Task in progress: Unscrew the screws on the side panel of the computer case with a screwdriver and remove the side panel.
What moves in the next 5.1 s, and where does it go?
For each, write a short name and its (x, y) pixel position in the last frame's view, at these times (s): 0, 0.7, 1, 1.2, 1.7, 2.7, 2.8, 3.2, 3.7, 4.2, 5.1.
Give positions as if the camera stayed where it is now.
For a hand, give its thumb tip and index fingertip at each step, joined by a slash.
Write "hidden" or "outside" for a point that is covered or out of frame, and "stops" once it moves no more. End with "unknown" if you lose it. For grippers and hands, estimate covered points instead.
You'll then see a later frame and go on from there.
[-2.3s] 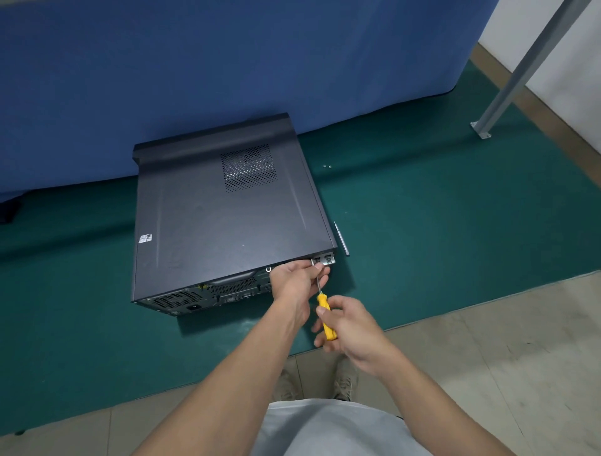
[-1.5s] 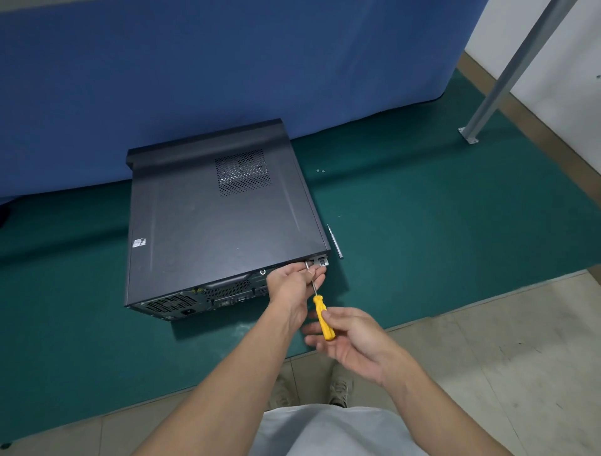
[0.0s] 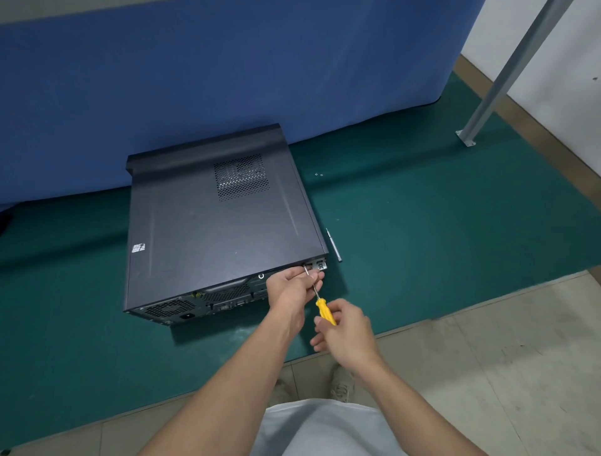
yellow-handled screwdriver: (321, 304) (315, 306) (318, 307) (321, 305) (318, 307) (313, 307) (315, 307) (345, 308) (346, 249) (360, 201) (325, 167)
left hand: (316, 278)/(313, 271) (312, 279)/(308, 269) (311, 276)/(309, 271) (313, 275)/(310, 270) (312, 272)/(311, 271) (306, 270)/(309, 271) (307, 269)/(309, 271) (306, 269)/(310, 270) (316, 254)/(321, 257) (302, 203)/(289, 192) (291, 173)/(276, 166)
right hand: (318, 318)/(316, 317) (316, 310)/(304, 318) (312, 310)/(310, 318) (315, 313)/(313, 316) (311, 310)/(309, 319) (307, 311)/(309, 312) (311, 312)/(312, 312) (336, 312)/(344, 315) (321, 251)/(323, 257) (345, 204)/(347, 211) (326, 166)/(329, 172)

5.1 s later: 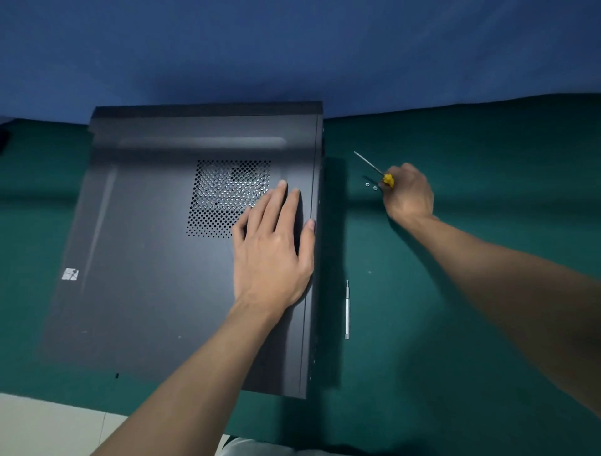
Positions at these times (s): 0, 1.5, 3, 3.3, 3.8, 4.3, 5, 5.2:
yellow-handled screwdriver: (386, 178) (183, 403) (164, 410) (165, 407) (177, 417) (141, 434) outside outside
dark gray side panel: (193, 240) (193, 240) (193, 240) (206, 249) (198, 252) (177, 260) (156, 288) (216, 299)
left hand: (305, 221)/(291, 192) (126, 372)/(108, 322) (108, 354)/(89, 309) (107, 352)/(89, 310) (101, 357)/(88, 321) (68, 365)/(59, 328) outside outside
right hand: (389, 178)/(390, 186) (150, 371)/(162, 401) (142, 364)/(155, 375) (142, 363)/(160, 373) (146, 375)/(168, 386) (97, 395)/(122, 390) outside outside

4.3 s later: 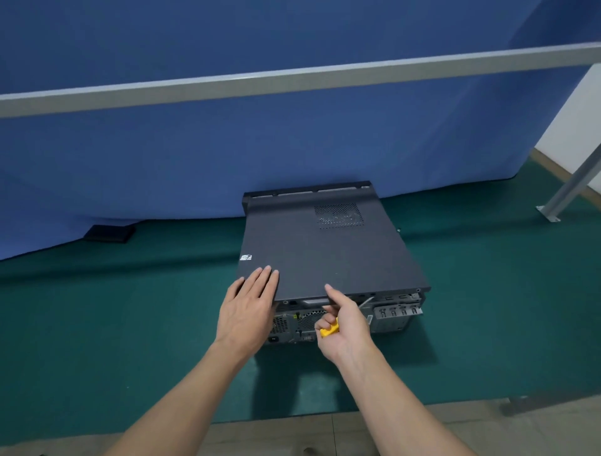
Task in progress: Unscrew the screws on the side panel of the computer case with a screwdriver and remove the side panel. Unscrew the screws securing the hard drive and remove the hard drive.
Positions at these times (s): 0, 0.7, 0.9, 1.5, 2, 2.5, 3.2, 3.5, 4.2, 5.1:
yellow-handled screwdriver: (344, 318) (419, 242) (458, 230) (584, 227) (579, 266) (549, 304) (536, 309) (511, 298) (412, 263) (412, 238)
dark gray side panel: (326, 242) (370, 209) (411, 192) (527, 188) (532, 226) (500, 253) (490, 258) stops
left hand: (265, 312)/(270, 278) (316, 234)/(332, 226) (356, 223)/(370, 217) (489, 210)/(495, 209) (501, 250)/(492, 236) (457, 293)/(465, 278) (454, 307)/(460, 292) (459, 296)/(455, 294) (367, 284)/(348, 297) (375, 230)/(360, 215)
right hand: (321, 288)/(324, 297) (384, 218)/(397, 224) (426, 206)/(441, 211) (554, 203)/(572, 211) (553, 245)/(563, 248) (523, 291)/(527, 304) (517, 309)/(529, 314) (499, 295)/(504, 308) (397, 264)/(405, 260) (405, 238)/(401, 239)

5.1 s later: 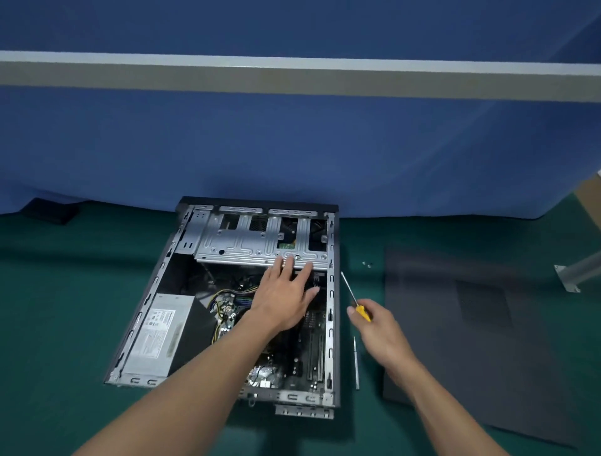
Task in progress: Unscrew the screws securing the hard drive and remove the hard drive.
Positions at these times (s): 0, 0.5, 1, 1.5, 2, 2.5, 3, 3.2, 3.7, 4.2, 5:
yellow-handled screwdriver: (359, 307) (350, 236) (340, 238) (334, 236) (321, 239) (323, 241) (323, 241) (324, 231) (325, 232) (327, 238) (325, 240)
right hand: (348, 307)/(347, 302) (348, 227)/(352, 231) (339, 227)/(340, 232) (333, 224)/(336, 229) (319, 222)/(334, 228) (328, 229)/(337, 229) (318, 231)/(335, 231) (323, 217)/(337, 226) (332, 228)/(327, 229) (332, 226)/(333, 227) (312, 220)/(339, 226)

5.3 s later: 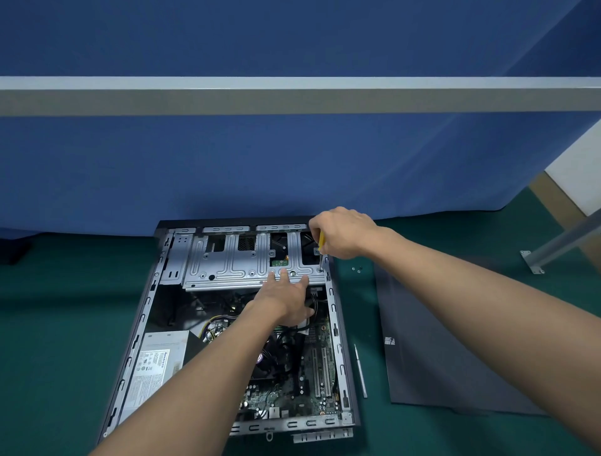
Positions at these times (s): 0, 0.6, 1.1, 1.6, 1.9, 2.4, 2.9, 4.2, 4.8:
right hand: (326, 242)/(323, 242) (308, 230)/(334, 235) (309, 228)/(336, 235) (325, 234)/(333, 233) (319, 228)/(333, 233) (329, 234)/(327, 234) (309, 225)/(332, 235) (308, 232)/(329, 235) (323, 235)/(326, 233)

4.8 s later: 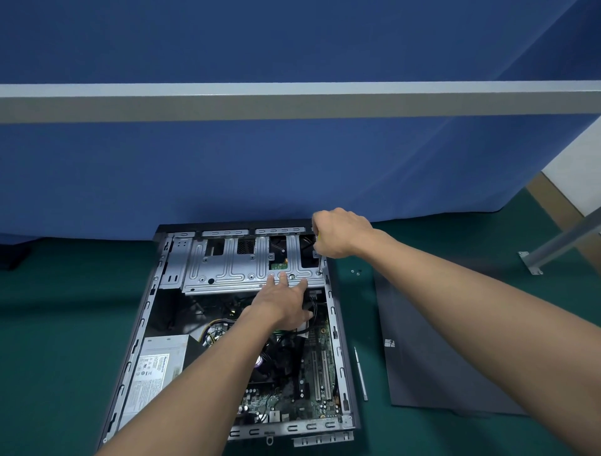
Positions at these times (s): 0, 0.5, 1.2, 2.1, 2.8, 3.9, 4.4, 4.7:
yellow-handled screwdriver: (320, 259) (322, 258) (321, 259) (321, 259) (325, 259) (371, 208) (344, 244) (348, 239)
left hand: (311, 310)/(304, 273) (310, 309)/(304, 273) (310, 309)/(304, 273) (308, 292)/(301, 283) (317, 272)/(312, 264) (309, 245)/(308, 245) (335, 245)/(337, 248) (326, 244)/(331, 245)
right hand: (322, 238)/(324, 236) (304, 232)/(331, 239) (306, 233)/(330, 239) (320, 234)/(324, 235) (326, 233)/(323, 223) (372, 187)/(374, 195) (337, 242)/(330, 236) (345, 239)/(340, 237)

